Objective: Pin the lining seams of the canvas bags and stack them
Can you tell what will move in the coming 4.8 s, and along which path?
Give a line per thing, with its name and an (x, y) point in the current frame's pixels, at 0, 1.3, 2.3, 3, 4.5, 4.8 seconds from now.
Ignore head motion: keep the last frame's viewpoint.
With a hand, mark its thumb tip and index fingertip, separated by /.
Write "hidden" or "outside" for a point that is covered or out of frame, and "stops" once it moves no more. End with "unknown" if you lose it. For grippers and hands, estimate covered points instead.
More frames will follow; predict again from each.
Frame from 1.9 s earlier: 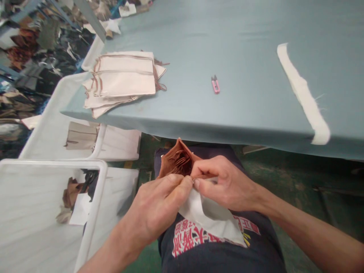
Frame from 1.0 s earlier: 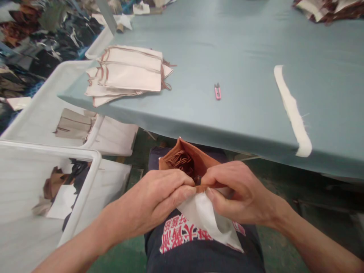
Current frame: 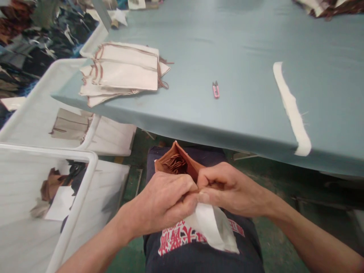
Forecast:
cream canvas bag with brown lining: (199, 205) (204, 200) (200, 190) (209, 176) (193, 182) (191, 184)
left hand: (193, 190)/(186, 204) (202, 196)/(175, 195) (172, 159)/(176, 182) (202, 178)/(203, 180) (193, 163)/(187, 175) (192, 160)/(185, 174)
right hand: (196, 194)/(212, 200) (214, 184)/(230, 197) (218, 174)/(228, 190) (222, 146)/(216, 153) (199, 166)/(204, 172) (196, 168)/(204, 170)

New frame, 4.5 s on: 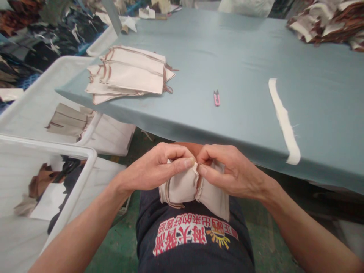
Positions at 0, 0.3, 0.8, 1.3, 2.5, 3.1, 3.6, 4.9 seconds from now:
cream canvas bag with brown lining: (195, 180) (192, 182) (197, 187) (198, 187) (194, 184) (192, 186) (182, 188) (191, 178)
left hand: (196, 162)/(189, 174) (195, 159)/(187, 173) (199, 170)/(187, 176) (184, 169)/(188, 174) (186, 170)/(187, 172) (182, 181)/(189, 177) (175, 177)/(168, 186) (206, 195)/(181, 199)
right hand: (201, 166)/(205, 172) (197, 168)/(205, 170) (193, 172)/(203, 177) (199, 169)/(200, 175) (196, 170)/(196, 173) (192, 180)/(192, 182) (191, 182)/(192, 188) (204, 192)/(204, 199)

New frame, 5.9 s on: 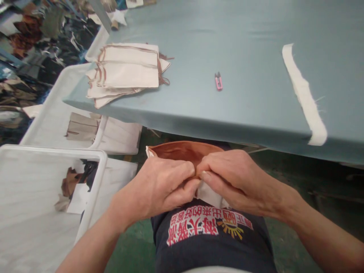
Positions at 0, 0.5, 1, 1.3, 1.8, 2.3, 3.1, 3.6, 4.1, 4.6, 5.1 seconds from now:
cream canvas bag with brown lining: (193, 174) (191, 180) (178, 161) (175, 150) (173, 165) (172, 166) (170, 165) (175, 167) (185, 163) (201, 165) (193, 161)
left hand: (193, 177)/(182, 190) (197, 160)/(183, 181) (172, 127)/(155, 155) (172, 135)/(163, 155) (172, 140)/(170, 155) (172, 144)/(169, 163) (179, 159)/(183, 165) (190, 160)/(193, 164) (178, 139)/(194, 153) (188, 157)/(192, 162) (192, 147)/(192, 155)
right hand: (202, 172)/(205, 185) (191, 160)/(205, 159) (177, 119)/(182, 119) (181, 136)/(184, 141) (173, 148)/(179, 150) (177, 159)/(182, 157) (186, 153)/(180, 153) (198, 164)/(183, 149) (207, 146)/(203, 149) (223, 134)/(221, 146) (213, 145)/(198, 126)

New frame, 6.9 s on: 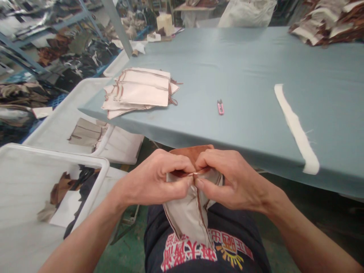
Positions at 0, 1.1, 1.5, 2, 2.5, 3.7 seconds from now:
cream canvas bag with brown lining: (192, 197) (184, 195) (187, 197) (186, 198) (181, 200) (180, 200)
left hand: (187, 177)/(189, 186) (180, 171)/(178, 179) (179, 178)/(191, 174) (177, 182)/(185, 184) (184, 178)/(180, 186) (194, 187)/(177, 191)
right hand: (200, 177)/(203, 179) (192, 174)/(195, 177) (195, 177)/(195, 181) (200, 180)/(197, 189) (198, 178)/(195, 188) (196, 185)/(194, 197)

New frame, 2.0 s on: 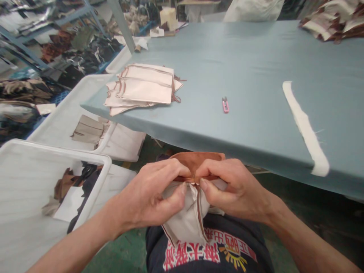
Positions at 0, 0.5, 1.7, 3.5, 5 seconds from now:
cream canvas bag with brown lining: (191, 199) (185, 201) (184, 200) (163, 210) (153, 206)
left hand: (181, 182)/(189, 184) (188, 178)/(183, 186) (200, 187)/(181, 191) (184, 177)/(171, 187) (152, 193)/(144, 203)
right hand: (205, 180)/(201, 190) (203, 178)/(199, 188) (201, 185)/(199, 198) unknown

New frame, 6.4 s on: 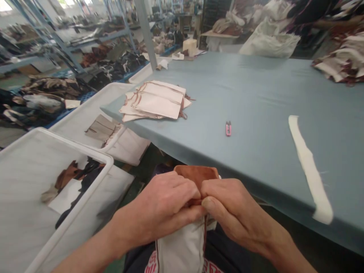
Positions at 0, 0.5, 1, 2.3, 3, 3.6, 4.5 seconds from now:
cream canvas bag with brown lining: (185, 224) (189, 227) (189, 219) (185, 230) (182, 228) (177, 229) (171, 227)
left hand: (206, 203)/(189, 212) (209, 201)/(197, 210) (186, 157)/(181, 184) (196, 208)/(193, 219) (196, 201)/(191, 210) (182, 194)/(170, 205) (166, 196)/(160, 202)
right hand: (203, 196)/(219, 218) (210, 200)/(224, 224) (227, 198)/(228, 216) (195, 208)/(209, 211) (197, 194)/(203, 206) (194, 191)/(195, 206) (173, 196)/(184, 204)

